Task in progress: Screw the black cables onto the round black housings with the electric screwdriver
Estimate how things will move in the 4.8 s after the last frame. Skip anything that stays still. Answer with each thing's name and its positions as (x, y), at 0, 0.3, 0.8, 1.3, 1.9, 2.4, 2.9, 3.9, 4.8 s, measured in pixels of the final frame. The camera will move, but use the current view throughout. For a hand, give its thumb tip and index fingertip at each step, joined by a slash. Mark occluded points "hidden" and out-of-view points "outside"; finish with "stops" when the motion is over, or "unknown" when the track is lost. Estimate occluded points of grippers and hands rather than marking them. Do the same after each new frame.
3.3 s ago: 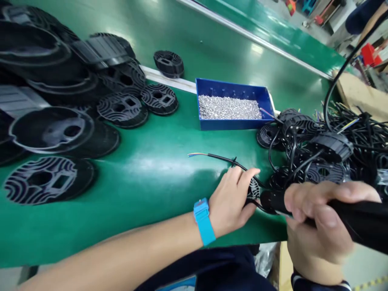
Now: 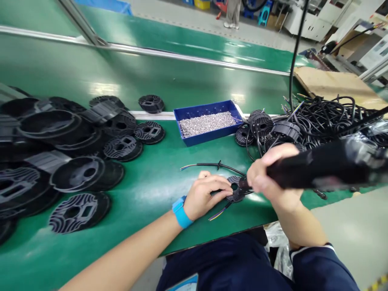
black electric screwdriver: (315, 167) (291, 153) (299, 158) (302, 164) (287, 165) (277, 187) (256, 192) hidden hidden
black cable with stripped wires: (226, 207) (225, 206) (226, 205) (227, 204) hidden hidden hidden (251, 180) (257, 189)
left hand: (233, 192)/(232, 193) (233, 190)/(231, 191) (232, 190)/(230, 191) (233, 192)/(230, 192) (237, 204)/(237, 194) (247, 198)/(243, 177) (249, 192)/(244, 169) (247, 202)/(240, 174) (215, 128)/(195, 126)
right hand: (253, 176)/(265, 162) (263, 156)/(273, 145) (266, 160)/(279, 150) (264, 169)/(277, 159) (244, 176)/(255, 161) (241, 189)/(252, 176) (238, 190)/(250, 180) unknown

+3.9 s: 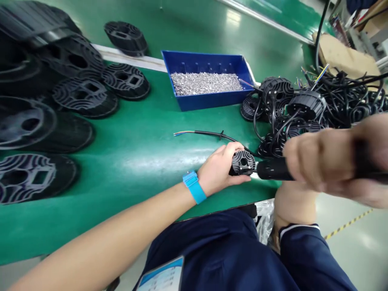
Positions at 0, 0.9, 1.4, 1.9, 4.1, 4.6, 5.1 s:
black electric screwdriver: hidden hidden hidden (324, 196) hidden hidden (322, 156)
black cable with stripped wires: (258, 158) (264, 168) (264, 168) (264, 168) (251, 156) (254, 155) (254, 153)
small silver screw: hidden (201, 89) (215, 91) (252, 187) hidden hidden hidden
left hand: (248, 180)/(244, 151) (218, 93)/(193, 86) (222, 86)/(210, 85) (246, 185)/(246, 186) (241, 174)/(244, 160) (240, 174)/(243, 157) (240, 174)/(242, 156)

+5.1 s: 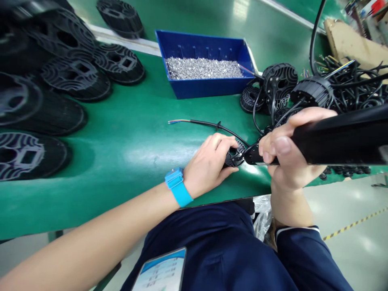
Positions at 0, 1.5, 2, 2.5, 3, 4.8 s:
black electric screwdriver: (324, 141) (319, 128) (334, 133) outside (361, 198) (268, 174)
small silver screw: hidden (202, 61) (234, 171) (235, 166) (233, 169) hidden
left hand: (236, 166)/(239, 148) (201, 67)/(200, 68) (237, 172)/(232, 170) (230, 166)/(228, 162) (232, 165)/(226, 166) (237, 170)/(235, 141)
right hand: (265, 141)/(280, 121) (292, 118)/(298, 110) (296, 126)/(309, 115) (362, 195)/(382, 185) (321, 183)/(342, 178) (250, 156)/(278, 143)

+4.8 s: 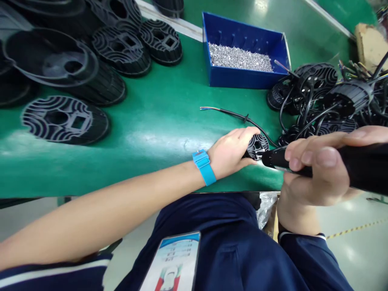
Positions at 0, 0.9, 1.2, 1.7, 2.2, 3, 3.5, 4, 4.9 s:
black electric screwdriver: (339, 164) outside hidden (378, 123) (376, 127) (385, 125) (370, 134) (353, 144) outside
round black housing: (256, 146) (256, 147) (255, 148) (267, 167) (276, 167) (270, 165) (270, 162) (269, 157) (280, 88)
black cable with stripped wires: (274, 149) hidden hidden (285, 152) (284, 153) (284, 161) (285, 164) (286, 168) (276, 126)
left hand: (258, 164)/(260, 136) (252, 161)/(257, 137) (254, 160)/(255, 147) (273, 185)/(261, 166) (279, 189)/(262, 170) (265, 190)/(263, 167) (265, 183)/(263, 165) (260, 182)/(260, 148) (263, 97)/(271, 99)
right hand: (321, 146)/(355, 137) (337, 170)/(355, 126) (304, 150)/(349, 118) outside outside outside outside outside outside

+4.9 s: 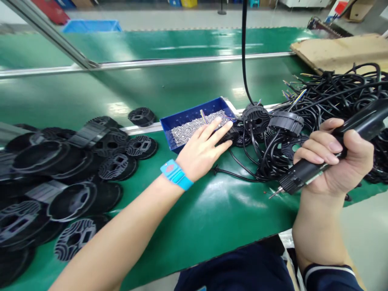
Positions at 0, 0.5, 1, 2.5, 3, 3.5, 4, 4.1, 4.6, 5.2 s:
black electric screwdriver: (333, 147) (254, 184) (251, 174) (259, 195) (256, 191) (267, 186) (257, 188) (257, 188) (253, 189) (256, 187)
round black housing: (230, 134) (218, 151) stops
round black housing: (79, 237) (79, 237) (87, 229) (201, 213) (221, 196) (229, 210) (230, 207) (231, 217) (237, 204) (236, 210)
black cable with stripped wires: (242, 165) (232, 170) stops
black cable with stripped wires: (217, 170) (222, 186) (236, 177) (240, 202) (239, 191) (241, 191) (242, 192) (241, 194) (236, 198) (241, 199)
left hand: (221, 147)/(230, 143) (198, 199)/(199, 192) (113, 220)/(55, 224) (208, 222)/(200, 199) (217, 203)/(220, 182) (221, 222)/(231, 190) (242, 229)/(225, 189) (241, 245)/(230, 190) (246, 218)/(235, 190) (239, 227)/(230, 208)
right hand: (349, 135)/(338, 125) (242, 202)/(242, 189) (240, 194)/(244, 176) (251, 209)/(255, 203) (255, 205)/(252, 197) (255, 201)/(253, 187) (259, 201)/(255, 190) (259, 203)/(254, 190) (259, 203)/(252, 192) (259, 205)/(257, 196)

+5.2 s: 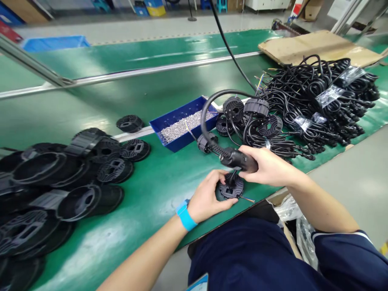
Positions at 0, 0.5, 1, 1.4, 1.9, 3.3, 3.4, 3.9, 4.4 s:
black electric screwdriver: (241, 160) (241, 155) (238, 166) (238, 171) (242, 170) (244, 131) (245, 133) (250, 136) (253, 138)
round black housing: (230, 187) (220, 188) (224, 179) (224, 182) (229, 179) (233, 171) stops
black cable with stripped wires: (232, 177) (229, 177) hidden hidden hidden (248, 173) stops
left hand: (234, 199)/(224, 185) (230, 198)/(216, 182) (233, 186)/(225, 168) (234, 188)/(232, 166) (239, 184)/(235, 170) (244, 177)/(233, 158) (246, 177)/(234, 158) (238, 176)/(234, 174) (240, 174)/(232, 164)
right hand: (245, 174)/(242, 166) (236, 170)/(236, 163) (244, 175)/(237, 165) (246, 176)/(235, 167) (249, 176)/(238, 167) (242, 141)/(243, 123) (242, 144)/(245, 124) (249, 143)/(254, 126) (250, 145)/(257, 129)

